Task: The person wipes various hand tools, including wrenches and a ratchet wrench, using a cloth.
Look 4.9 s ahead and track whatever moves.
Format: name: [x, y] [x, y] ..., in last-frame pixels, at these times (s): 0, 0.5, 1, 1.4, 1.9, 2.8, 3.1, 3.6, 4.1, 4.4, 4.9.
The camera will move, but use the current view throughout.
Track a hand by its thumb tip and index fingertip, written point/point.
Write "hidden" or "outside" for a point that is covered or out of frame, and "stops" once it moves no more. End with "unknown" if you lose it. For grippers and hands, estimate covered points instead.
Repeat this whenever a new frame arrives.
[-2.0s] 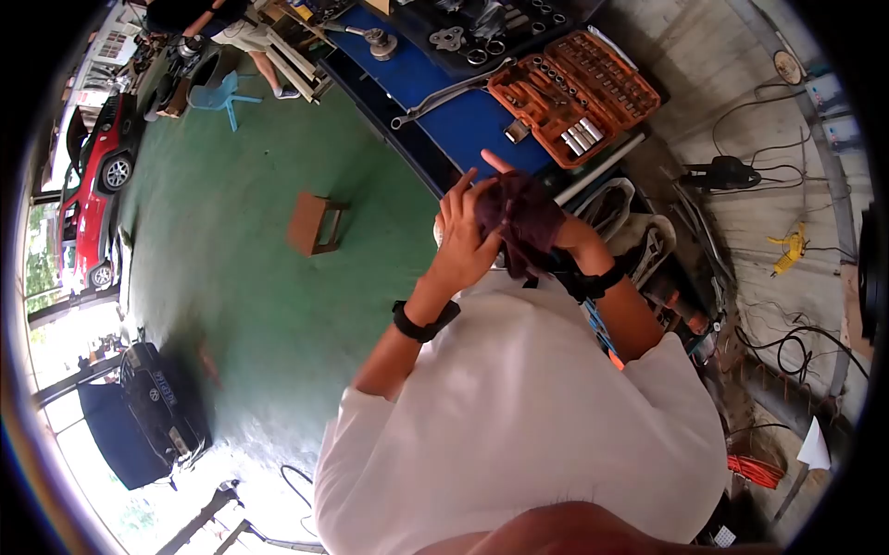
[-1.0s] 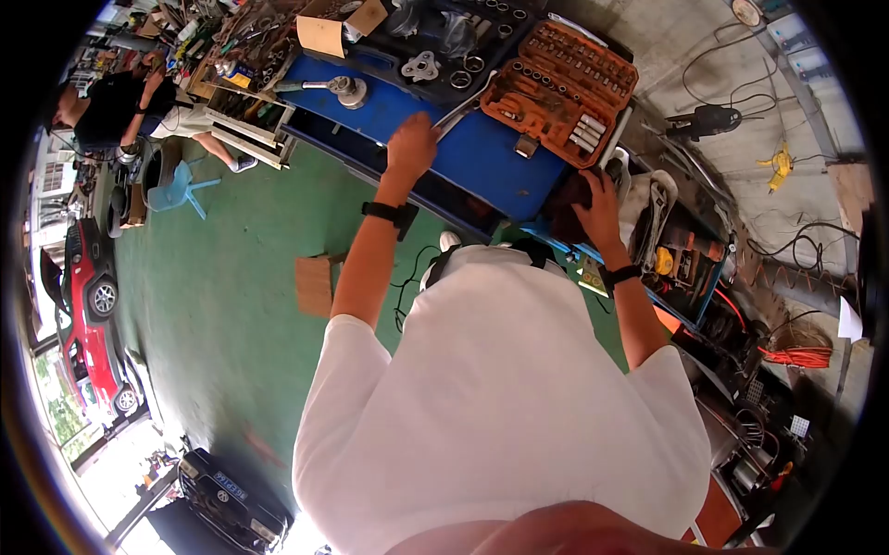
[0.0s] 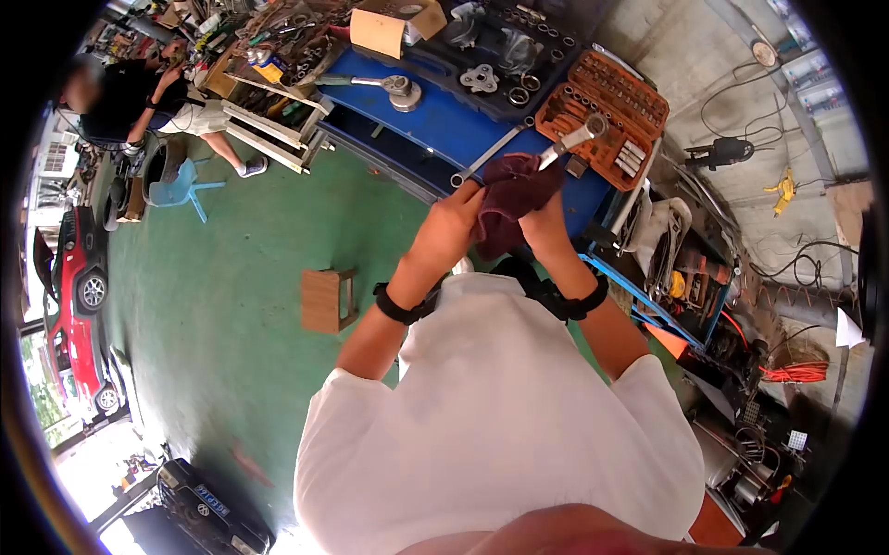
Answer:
maroon cloth rag: [514, 198] [540, 221] [527, 230] [575, 219] [507, 244] [479, 216] [455, 239] [523, 230] [626, 188] [547, 204] [596, 202]
long offset ring wrench: [542, 158] [546, 201] [555, 207] [492, 217] [522, 226] [447, 215] [464, 224] [478, 234] [394, 207] [533, 200] [523, 228]
left hand: [479, 217]/[492, 193] [504, 236]/[508, 219] [497, 248]/[484, 242] [443, 233]/[440, 232] [467, 248]/[474, 236] [414, 252]/[389, 177] [448, 245]/[434, 241] [457, 249]/[436, 253] [405, 236]/[390, 253] [502, 239]/[492, 252] [541, 246]/[518, 246]
right hand: [497, 199]/[508, 162] [518, 211]/[538, 179] [501, 226]/[531, 188] [558, 199]/[572, 170] [485, 250]/[490, 215] [486, 217]/[479, 201] [463, 223]/[457, 219] [529, 224]/[513, 206] [593, 194]/[607, 157] [609, 154]/[534, 133] [581, 211]/[597, 155]

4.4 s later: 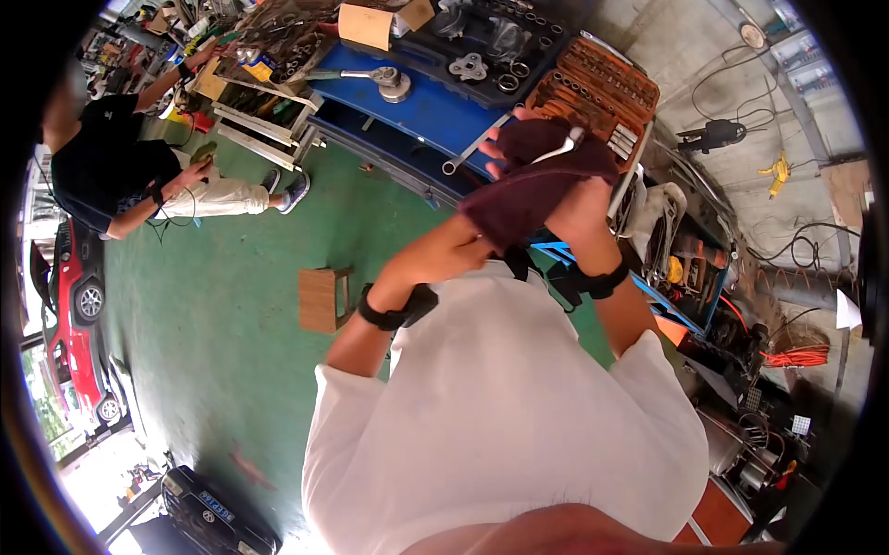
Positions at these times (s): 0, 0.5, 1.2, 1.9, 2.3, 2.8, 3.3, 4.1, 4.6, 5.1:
maroon cloth rag: [539, 180] [589, 173] [525, 249] [520, 227] [558, 286] [495, 236] [521, 214] [541, 217] [620, 153] [651, 82]
long offset ring wrench: [525, 178] [516, 209] [453, 224] [483, 206] [426, 240] [452, 210] [465, 233] [487, 217] [510, 164] [503, 134]
left hand: [495, 218]/[485, 233] [535, 226]/[512, 228] [446, 211]/[423, 215] [485, 247]/[488, 242] [433, 251]/[421, 256] [434, 227]/[412, 233] [470, 267]/[442, 269] [505, 221]/[505, 218] [492, 169]/[474, 178] [502, 147]/[485, 160]
right hand: [599, 128]/[523, 111] [575, 183]/[587, 125] [539, 269]/[510, 229] [493, 226]/[512, 169] [550, 287]/[551, 260] [498, 242]/[489, 211] [522, 201]/[489, 186] [535, 231]/[522, 195] [598, 153]/[610, 127] [700, 74]/[687, 64]

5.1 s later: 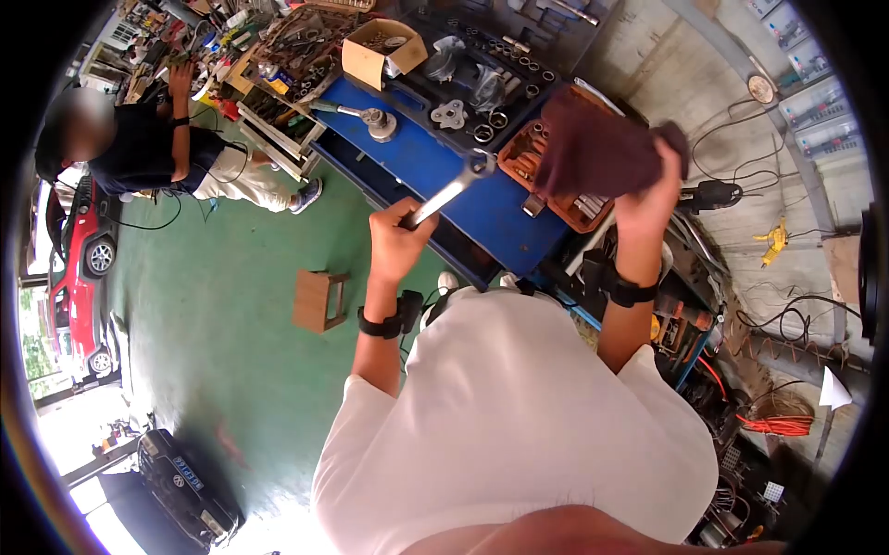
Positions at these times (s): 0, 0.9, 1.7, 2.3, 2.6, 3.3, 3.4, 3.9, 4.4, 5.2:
maroon cloth rag: [600, 150] [572, 174] [505, 171] [438, 207] [436, 223] [481, 214] [480, 215] [474, 250] [492, 235] [520, 216]
long offset ring wrench: [442, 198] [473, 182] [451, 195] [441, 199] [432, 215] [461, 224] [455, 228] [434, 243] [440, 254] [470, 240]
left hand: [439, 211]/[423, 220] [457, 206]/[442, 207] [437, 222]/[436, 227] [407, 230]/[379, 191] [415, 228]/[396, 202] [438, 253]/[437, 243] [435, 257]/[434, 249] [418, 252]/[408, 245] [443, 256]/[432, 262] [447, 252]/[430, 259]
right hand: [660, 141]/[648, 129] [548, 175]/[588, 158] [482, 175]/[514, 158] [420, 228]/[431, 201] [428, 240]/[431, 210] [478, 225]/[459, 203] [485, 224]/[464, 203] [480, 240]/[447, 223] [471, 251]/[434, 224] [532, 227]/[508, 186]

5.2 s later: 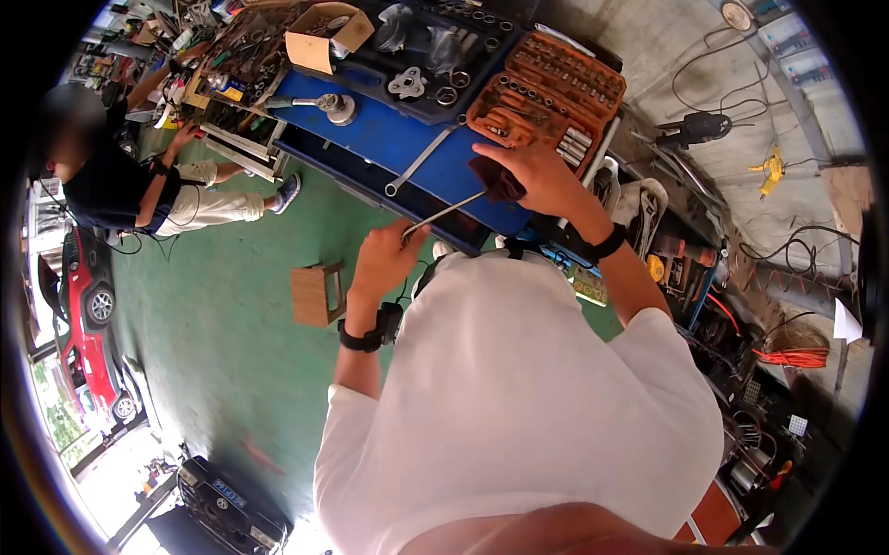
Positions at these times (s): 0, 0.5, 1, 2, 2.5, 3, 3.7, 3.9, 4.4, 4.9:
maroon cloth rag: [497, 176] [607, 161] [760, 308] [778, 350] [561, 234] [530, 225] [527, 216] [531, 212] [530, 217] [525, 202]
long offset ring wrench: [450, 210] [491, 190] [468, 121] [482, 105] [482, 110] [469, 123] stops
shorter offset ring wrench: [425, 155] [425, 155] [425, 155] [425, 155] [425, 155] [425, 155] [421, 157] [422, 160] [419, 177] [414, 186]
left hand: [426, 228]/[410, 238] [453, 203]/[440, 222] [443, 130]/[435, 146] [456, 131]/[443, 141] [461, 147]/[459, 130] [442, 168]/[433, 160] [409, 184]/[401, 173] [413, 185]/[407, 175] [413, 207]/[408, 203] [423, 222]/[409, 225]
right hand: [513, 186]/[478, 147] [604, 169]/[597, 115] [663, 355]/[696, 276] [670, 373]/[702, 319] [543, 231]/[545, 194] [511, 219]/[513, 177] [510, 210]/[516, 156] [515, 202]/[525, 151] [515, 208]/[521, 161] [506, 189]/[514, 173]

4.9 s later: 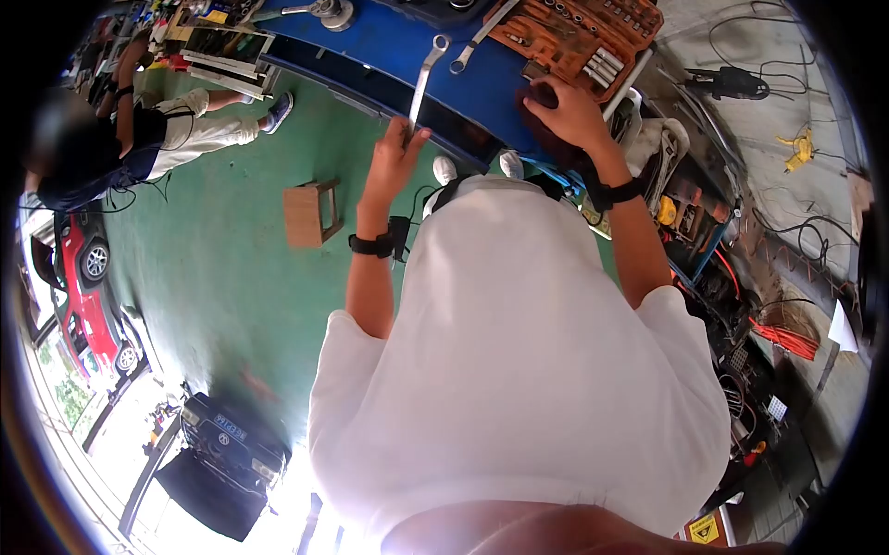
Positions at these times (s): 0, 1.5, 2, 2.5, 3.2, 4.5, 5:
maroon cloth rag: [546, 118] [622, 166] [601, 140] [592, 217] [619, 259] [617, 306] [596, 258]
shorter offset ring wrench: [421, 87] [618, 125] [676, 83] [664, 206] [612, 411] [535, 410] [526, 439]
left hand: [427, 131]/[411, 134] [532, 128]/[531, 102] [571, 120]/[569, 122] [580, 199]/[575, 193] [543, 240]/[538, 252] [521, 310]/[503, 309] [500, 306]/[481, 314]
right hand: [526, 101]/[535, 86] [614, 163]/[612, 141] [590, 159]/[596, 128] [583, 228]/[593, 198] [631, 250]/[645, 228] [614, 317]/[638, 268] [597, 263]/[590, 253]

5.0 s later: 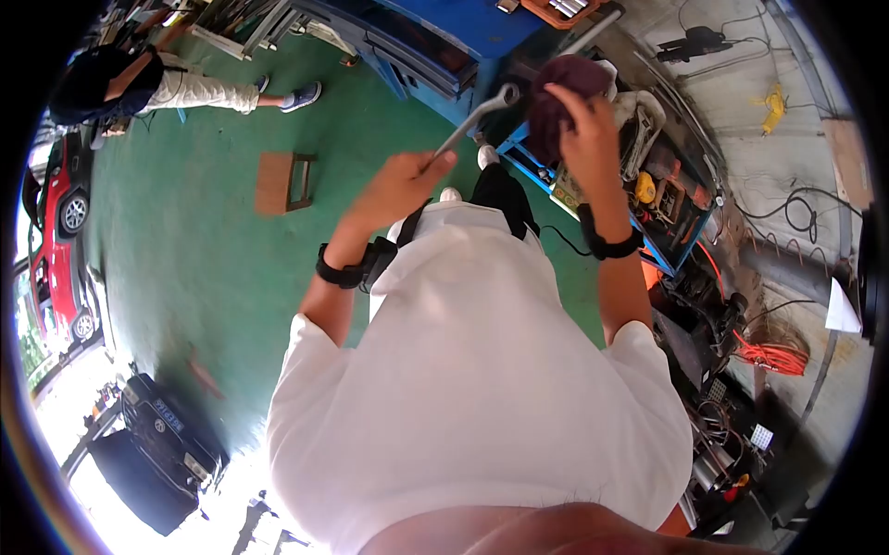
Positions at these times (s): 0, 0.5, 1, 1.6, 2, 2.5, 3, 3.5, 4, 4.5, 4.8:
maroon cloth rag: [563, 104] [483, 112] [517, 107] [521, 86] [534, 45] [509, 25] outside outside [519, 2] outside [485, 0]
shorter offset ring wrench: [463, 129] [469, 147] [469, 137] [481, 107] [493, 61] [450, 45] outside outside outside outside outside
left hand: [450, 163]/[426, 183] [482, 160]/[461, 172] [476, 136]/[460, 161] [502, 112]/[476, 140] [491, 61]/[455, 94] [434, 56]/[413, 50] [376, 48]/[374, 43] [387, 49]/[388, 39] [402, 29]/[404, 23] [468, 2]/outside [473, 17]/outside
right hand: [566, 123]/[554, 87] [494, 124]/[471, 103] [500, 84]/[480, 77] [517, 80]/[495, 83] [528, 28]/[513, 37] [506, 23]/[505, 15] outside outside outside outside [485, 1]/outside

